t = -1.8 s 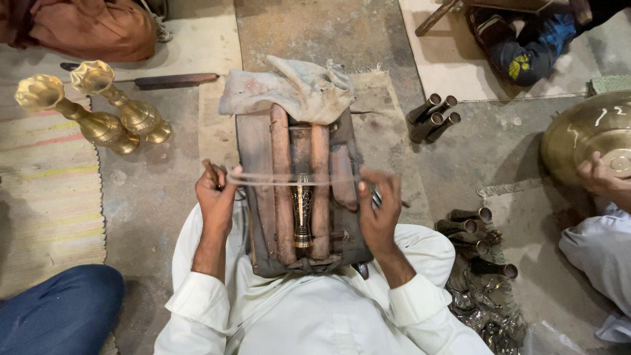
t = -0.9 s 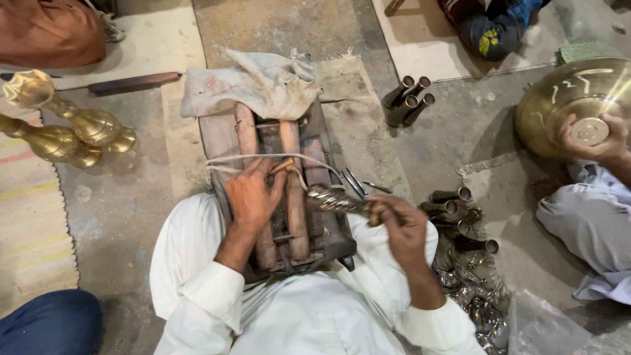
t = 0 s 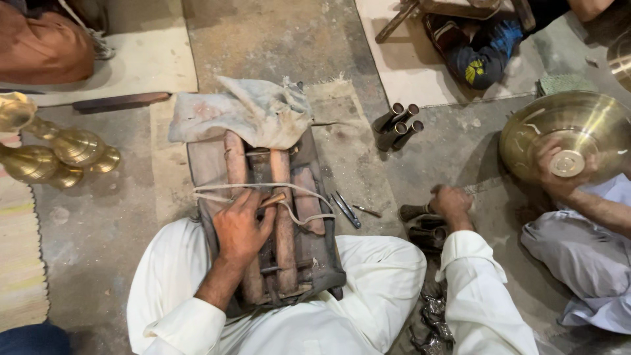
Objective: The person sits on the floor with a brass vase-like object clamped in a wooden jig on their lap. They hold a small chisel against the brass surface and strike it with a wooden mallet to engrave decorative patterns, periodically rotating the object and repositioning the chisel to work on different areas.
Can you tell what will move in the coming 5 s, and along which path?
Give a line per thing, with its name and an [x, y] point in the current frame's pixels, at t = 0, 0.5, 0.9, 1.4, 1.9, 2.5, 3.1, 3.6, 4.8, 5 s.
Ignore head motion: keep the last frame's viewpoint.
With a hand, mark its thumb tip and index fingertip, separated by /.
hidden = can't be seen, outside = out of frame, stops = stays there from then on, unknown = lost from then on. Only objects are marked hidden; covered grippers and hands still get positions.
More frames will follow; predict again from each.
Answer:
small dark brass vase with gold bands: [390, 136] [390, 136] [387, 144] [380, 173] [280, 230] [271, 236] stops
metal divider compass: [347, 210] [347, 210] [347, 210] [347, 210] [347, 210] [347, 210] [347, 207] [356, 207] [314, 234] [297, 233]
left hand: [272, 206]/[265, 195] [270, 211]/[265, 201] [272, 211]/[266, 203] [274, 206]/[267, 195] [233, 180]/[239, 179] [222, 223]/[223, 214] [227, 238]/[222, 219] [281, 242]/[262, 198] [278, 231]/[265, 196] [279, 246]/[279, 221]
right hand: [427, 195]/[427, 184] [388, 159]/[403, 131] [374, 145]/[382, 136] [385, 162]/[391, 155] [295, 272]/[302, 259] [308, 236]/[307, 229] [344, 219]/[351, 199] [361, 192]/[355, 203] [306, 245]/[308, 222] [312, 243]/[294, 239]

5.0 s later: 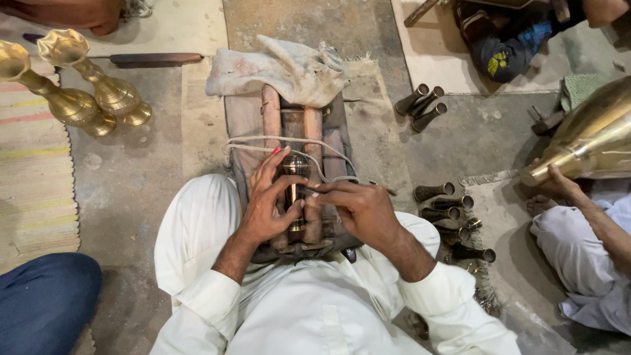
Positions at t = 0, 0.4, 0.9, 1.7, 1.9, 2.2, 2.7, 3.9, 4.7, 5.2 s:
metal divider compass: [320, 191] [316, 189] [316, 189] [346, 192] [336, 201] [334, 201] [331, 198] [312, 195] [314, 183] [316, 185]
left hand: [300, 205]/[303, 180] [302, 205]/[304, 184] [301, 203]/[305, 184] [304, 198]/[291, 159] [304, 198]/[291, 159] [304, 195]/[293, 159] [303, 193]/[293, 160] [303, 204]/[304, 184] [300, 189]/[289, 155] [301, 189]/[290, 156]
right hand: [334, 203]/[317, 196] [328, 203]/[327, 201] [328, 203]/[328, 200] [339, 200]/[340, 176] [330, 211]/[332, 186] [329, 210]/[330, 188] [327, 207]/[327, 186] [324, 207]/[321, 198] [331, 197]/[315, 182] [327, 200]/[318, 182]

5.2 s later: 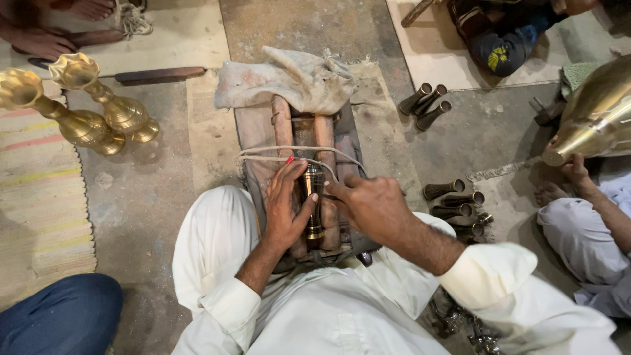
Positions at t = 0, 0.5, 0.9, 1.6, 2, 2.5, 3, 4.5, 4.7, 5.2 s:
metal divider compass: [329, 191] [340, 202] [336, 200] [317, 204] [329, 196] [335, 201] [334, 193] hidden [324, 187] [340, 199]
right hand: [341, 205]/[331, 188] [334, 209]/[337, 191] [331, 208]/[341, 193] [318, 234]/[318, 226] [346, 207]/[341, 205] [344, 213]/[334, 196] [347, 198]/[336, 194] [335, 204]/[335, 198] [341, 200]/[332, 189] [337, 207]/[341, 190]

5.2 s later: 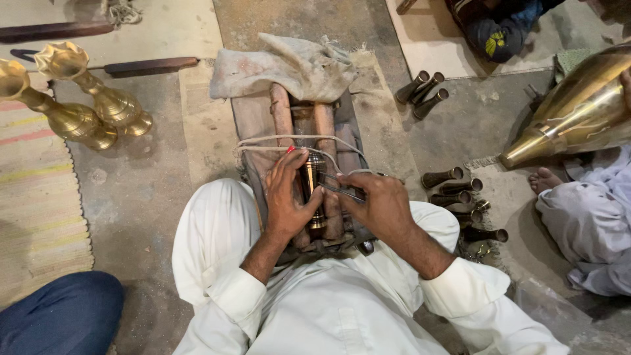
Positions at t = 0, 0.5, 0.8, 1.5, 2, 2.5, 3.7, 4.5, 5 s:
metal divider compass: [341, 188] [340, 193] [330, 186] [346, 192] [344, 194] [344, 192] [324, 187] [360, 193] [358, 193]
left hand: [320, 189]/[305, 155] [311, 185]/[301, 154] [303, 185]/[298, 154] [316, 193]/[296, 150] [315, 194]/[298, 153] [315, 193]/[298, 155] [316, 194]/[302, 155] [315, 194]/[298, 146] [318, 198]/[304, 147]
right hand: [338, 196]/[342, 179] [332, 198]/[337, 186] [328, 194]/[336, 192] [342, 203]/[343, 181] [339, 205]/[340, 182] [342, 201]/[337, 182] [346, 197]/[333, 188] [354, 209]/[354, 184] [357, 206]/[353, 182]

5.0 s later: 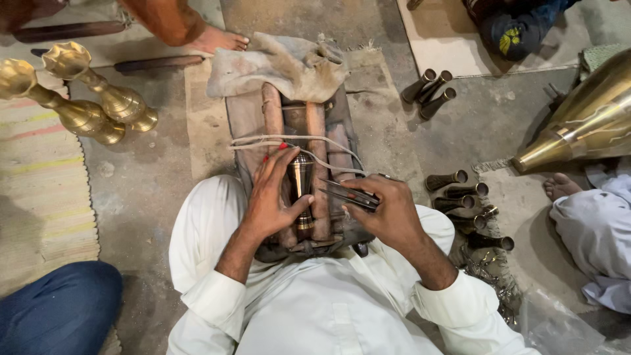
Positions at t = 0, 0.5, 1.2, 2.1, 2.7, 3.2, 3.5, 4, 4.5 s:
metal divider compass: [350, 194] [334, 190] [326, 193] [319, 188] [354, 192] [339, 194] [337, 193] [318, 189] [320, 189]
left hand: [311, 198]/[297, 147] [299, 187]/[299, 147] [303, 188]/[300, 149] [302, 188]/[299, 150] [295, 170]/[293, 142] [292, 174]/[296, 151] [301, 177]/[298, 150] [307, 191]/[300, 152] [306, 189]/[301, 154]
right hand: [349, 208]/[345, 183] [334, 201]/[337, 187] [328, 202]/[335, 196] [319, 199]/[332, 194] [349, 202]/[351, 178] [336, 204]/[336, 182] [337, 201]/[334, 180] [329, 203]/[323, 193] [336, 201]/[322, 191]

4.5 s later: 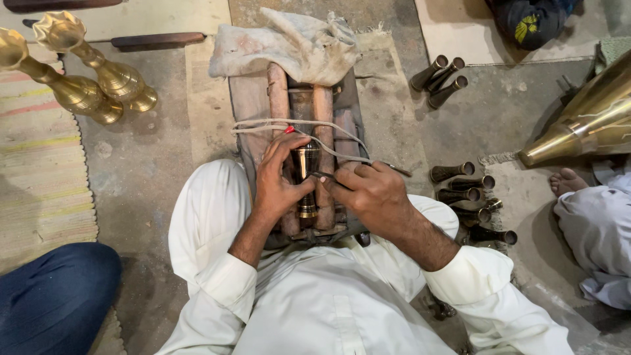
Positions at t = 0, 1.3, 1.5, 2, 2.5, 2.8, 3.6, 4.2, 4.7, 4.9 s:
metal divider compass: [324, 177] [324, 175] [323, 174] [343, 174] [342, 180] [339, 185] [332, 178] [342, 179] stops
left hand: [310, 177]/[305, 140] [292, 157]/[302, 142] [295, 156]/[304, 141] [297, 156]/[306, 141] [294, 158]/[304, 143] [296, 157]/[305, 141] [297, 156]/[306, 141] [294, 159]/[303, 142] [310, 179]/[305, 142] [312, 181]/[305, 143]
right hand: [341, 190]/[327, 179] [343, 185]/[331, 178] [342, 186]/[333, 180] [343, 184]/[337, 168] [336, 192]/[336, 173] [342, 196]/[339, 173] [347, 190]/[342, 185] [338, 188]/[339, 178] [335, 190]/[337, 169] [334, 189]/[333, 172]

